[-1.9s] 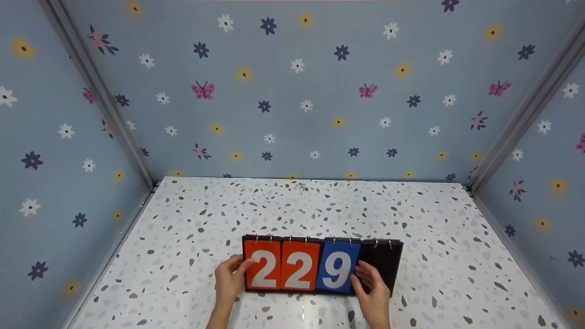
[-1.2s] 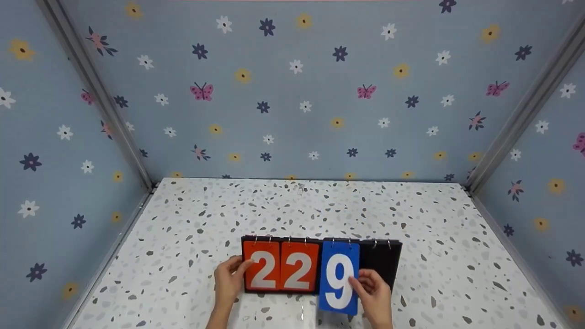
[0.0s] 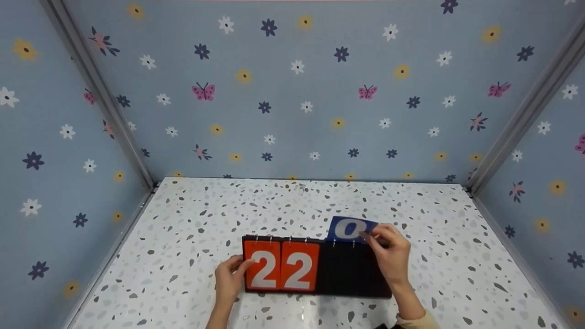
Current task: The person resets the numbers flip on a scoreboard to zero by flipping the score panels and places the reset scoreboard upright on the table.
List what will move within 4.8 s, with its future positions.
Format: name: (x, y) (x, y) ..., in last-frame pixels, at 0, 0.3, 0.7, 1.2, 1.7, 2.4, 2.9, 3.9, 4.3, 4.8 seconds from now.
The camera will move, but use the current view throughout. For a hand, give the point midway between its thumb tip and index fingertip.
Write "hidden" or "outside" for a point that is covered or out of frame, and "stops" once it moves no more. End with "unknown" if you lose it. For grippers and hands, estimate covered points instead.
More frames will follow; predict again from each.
blue number card (9/0): (351, 229) (347, 216) (344, 210) (343, 214) hidden hidden hidden hidden hidden hidden
red number card (2/3): (299, 267) (299, 267) (299, 267) (299, 267) (299, 267) (299, 267) (300, 267) (300, 270) (299, 279) (301, 269)
left hand: (246, 253) (246, 253) (246, 252) (245, 253) (241, 248) (273, 259) (283, 258) (282, 258) (284, 262) (280, 253)
right hand: (358, 230) (354, 215) (350, 207) (350, 208) (371, 220) (390, 255) (378, 258) stops

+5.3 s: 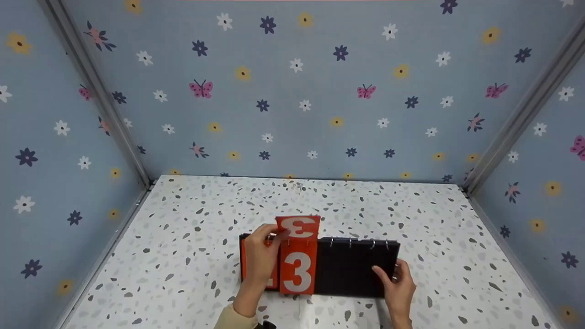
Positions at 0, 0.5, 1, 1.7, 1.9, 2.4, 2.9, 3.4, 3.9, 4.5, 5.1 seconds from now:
red number card (2/3): (298, 228) (302, 209) hidden hidden hidden hidden hidden hidden hidden hidden hidden
red number card (3/4): (298, 269) (298, 269) (298, 269) (298, 269) (298, 269) (299, 266) (299, 269) (296, 273) (297, 278) (300, 263) (303, 214)
left hand: (279, 225) (285, 205) (281, 210) (279, 251) (278, 259) (283, 262) (281, 263) (276, 261) (280, 258) (280, 247) (287, 211)

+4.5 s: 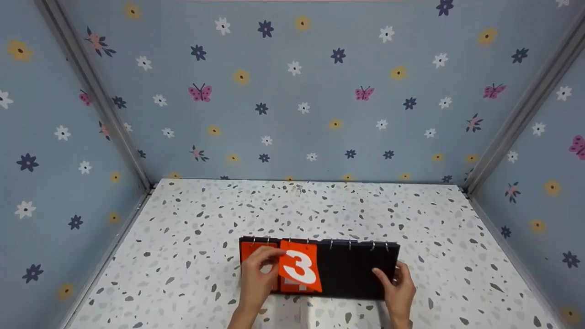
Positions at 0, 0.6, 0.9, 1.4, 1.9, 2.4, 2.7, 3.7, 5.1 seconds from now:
red number card (3/4): (299, 265) (302, 216) (301, 209) hidden hidden hidden hidden hidden hidden
red number card (4/5): (293, 287) (293, 287) (293, 287) (293, 287) (293, 287) (293, 287) (298, 268) (297, 278) (297, 211)
left hand: (279, 250) (286, 213) (284, 205) (279, 211) (277, 232) (279, 256) (282, 262) (278, 266) (285, 208)

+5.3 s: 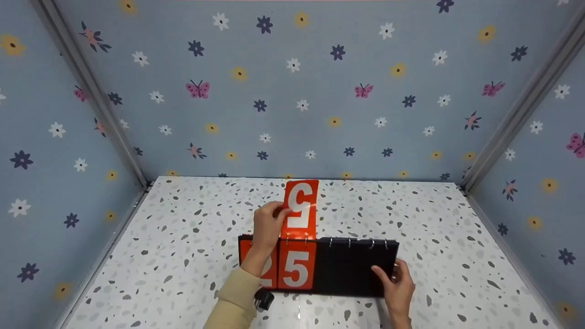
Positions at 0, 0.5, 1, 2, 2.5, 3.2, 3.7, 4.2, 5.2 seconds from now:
red number card (5/6): (297, 266) (297, 266) (297, 266) (299, 269) (298, 271) (296, 277) (298, 265) (301, 221) (299, 229)
left hand: (284, 204) (279, 209) (274, 231) (280, 261) (279, 262) (278, 260) (275, 250) (279, 215) (281, 210)

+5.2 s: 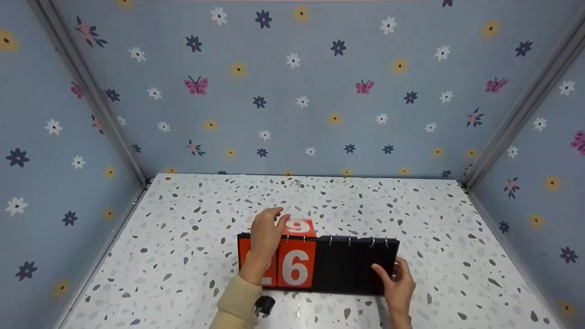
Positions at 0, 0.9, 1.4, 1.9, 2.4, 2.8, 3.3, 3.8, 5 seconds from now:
red number card (6/7): (296, 264) (296, 264) (298, 264) (298, 269) (296, 274) (296, 275) (296, 265) (301, 222) (298, 228)
left hand: (281, 208) (274, 248) (279, 259) (279, 261) (278, 262) (275, 260) (277, 251) (279, 216) (278, 209)

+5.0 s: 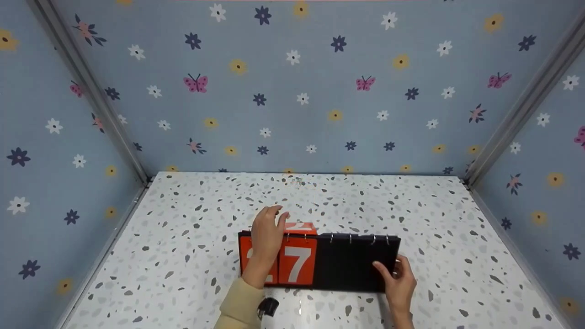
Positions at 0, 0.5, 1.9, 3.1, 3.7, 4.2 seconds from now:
red number card (7/8): (297, 261) (297, 261) (297, 268) (299, 245) (301, 208) (299, 209)
left hand: (279, 206) (276, 234) (279, 260) (276, 235) (282, 200) (282, 198)

